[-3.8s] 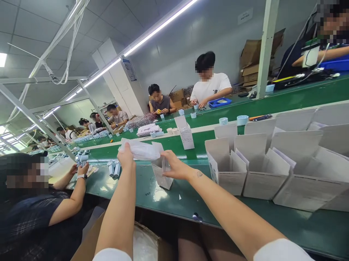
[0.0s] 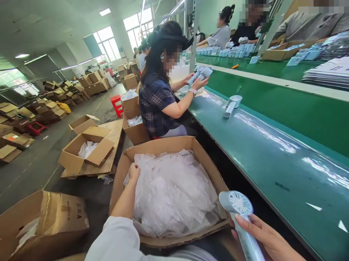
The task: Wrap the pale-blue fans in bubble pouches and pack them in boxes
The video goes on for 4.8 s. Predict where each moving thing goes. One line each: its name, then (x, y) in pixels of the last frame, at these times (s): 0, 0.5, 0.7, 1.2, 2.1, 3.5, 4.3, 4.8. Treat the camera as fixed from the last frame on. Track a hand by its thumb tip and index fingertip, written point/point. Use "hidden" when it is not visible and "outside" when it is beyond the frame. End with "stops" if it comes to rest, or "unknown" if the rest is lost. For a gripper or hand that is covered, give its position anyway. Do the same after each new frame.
pale-blue handheld fan: (241, 221) (219, 219) (210, 219) outside outside hidden hidden hidden
bubble pouch: hidden (154, 177) (187, 208) (229, 216) outside hidden hidden hidden
left hand: (145, 167)/(142, 166) (151, 168)/(153, 167) (180, 192)/(181, 191) (216, 203)/(211, 205) outside/(295, 242) unknown

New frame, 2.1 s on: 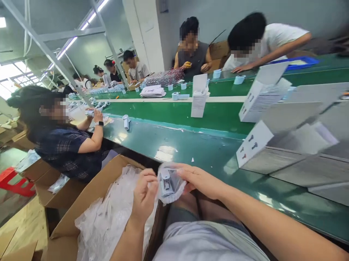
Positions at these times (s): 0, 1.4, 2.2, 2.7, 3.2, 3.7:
pale-blue handheld fan: (168, 184) (221, 125) (231, 134) (236, 131) (242, 121) (227, 130)
bubble pouch: (171, 183) (216, 124) (232, 133) (236, 129) (243, 118) (227, 129)
white product box: (311, 167) (311, 167) (271, 158) (258, 156) (248, 154) (234, 152)
left hand: (160, 187)/(156, 178) (201, 114)/(202, 112) (221, 124)/(229, 124) (218, 120)/(227, 123) (215, 145)/(221, 121) (219, 138)/(211, 140)
right hand: (176, 172)/(174, 180) (222, 149)/(220, 130) (222, 154)/(219, 129) (218, 153)/(222, 129) (228, 127)/(235, 110) (228, 127)/(221, 123)

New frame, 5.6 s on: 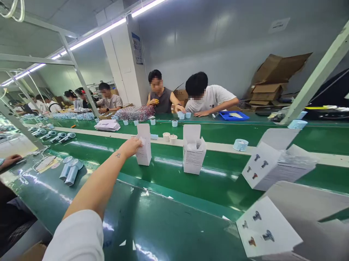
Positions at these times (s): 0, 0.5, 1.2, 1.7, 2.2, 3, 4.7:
white product box: (143, 147) (157, 142) stops
pale-blue handheld fan: (74, 173) (74, 173) (74, 173) (74, 173) (73, 170) (149, 247) hidden
bubble pouch: hidden hidden outside outside (116, 205) (117, 236) outside
left hand: (140, 146)/(140, 149) (57, 237)/(58, 236) outside outside (75, 172)/(74, 174) outside (152, 243)/outside

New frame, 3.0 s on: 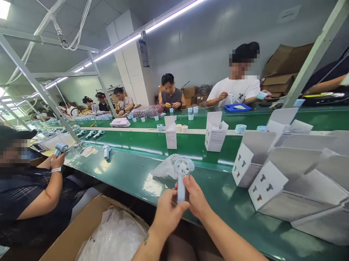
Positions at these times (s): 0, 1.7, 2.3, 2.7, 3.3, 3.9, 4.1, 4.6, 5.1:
pale-blue handheld fan: (182, 178) hidden (196, 200) (197, 182) (174, 166) (186, 158) (196, 156) (215, 168) hidden
bubble pouch: (166, 167) (203, 183) (215, 209) (202, 183) (178, 168) (190, 158) (203, 155) (226, 167) hidden
white product box: (289, 187) (289, 187) (289, 187) (289, 187) (289, 191) (229, 195) (224, 193) (223, 191) (225, 183)
left hand: (182, 197)/(177, 194) (190, 154)/(193, 163) (206, 165)/(200, 162) (197, 150)/(192, 155) (169, 138)/(157, 138) (174, 140)/(165, 138) (182, 135)/(175, 135) (223, 161)/(233, 159) (233, 195)/(225, 188)

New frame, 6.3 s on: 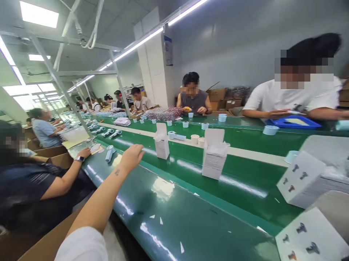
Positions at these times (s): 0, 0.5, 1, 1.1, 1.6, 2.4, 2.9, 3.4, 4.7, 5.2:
pale-blue handheld fan: (110, 154) (110, 154) (110, 154) (110, 154) (110, 152) (147, 166) outside (198, 259) (200, 249) (178, 183)
bubble pouch: hidden hidden outside outside (163, 194) (170, 189) (176, 194) (182, 217) outside (185, 196)
white product box: (314, 239) (314, 239) (314, 239) (314, 239) (314, 239) (314, 239) (314, 239) (314, 239) (314, 239) (328, 246)

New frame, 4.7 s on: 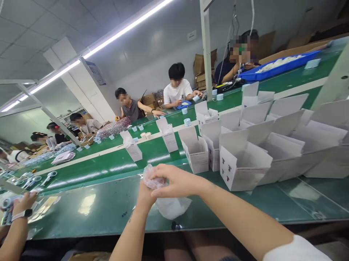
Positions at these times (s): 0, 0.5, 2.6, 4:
pale-blue handheld fan: (166, 199) (142, 174) (182, 151) (185, 166)
bubble pouch: (166, 197) (140, 173) (177, 148) (181, 163)
white product box: (195, 151) (193, 154) (181, 180) (180, 183)
left hand: (164, 181)/(158, 172) (121, 158)/(126, 162) (185, 167)/(179, 137) (174, 168)/(173, 162)
right hand: (156, 186)/(154, 179) (198, 154)/(197, 156) (172, 165)/(172, 154) (181, 175)/(175, 168)

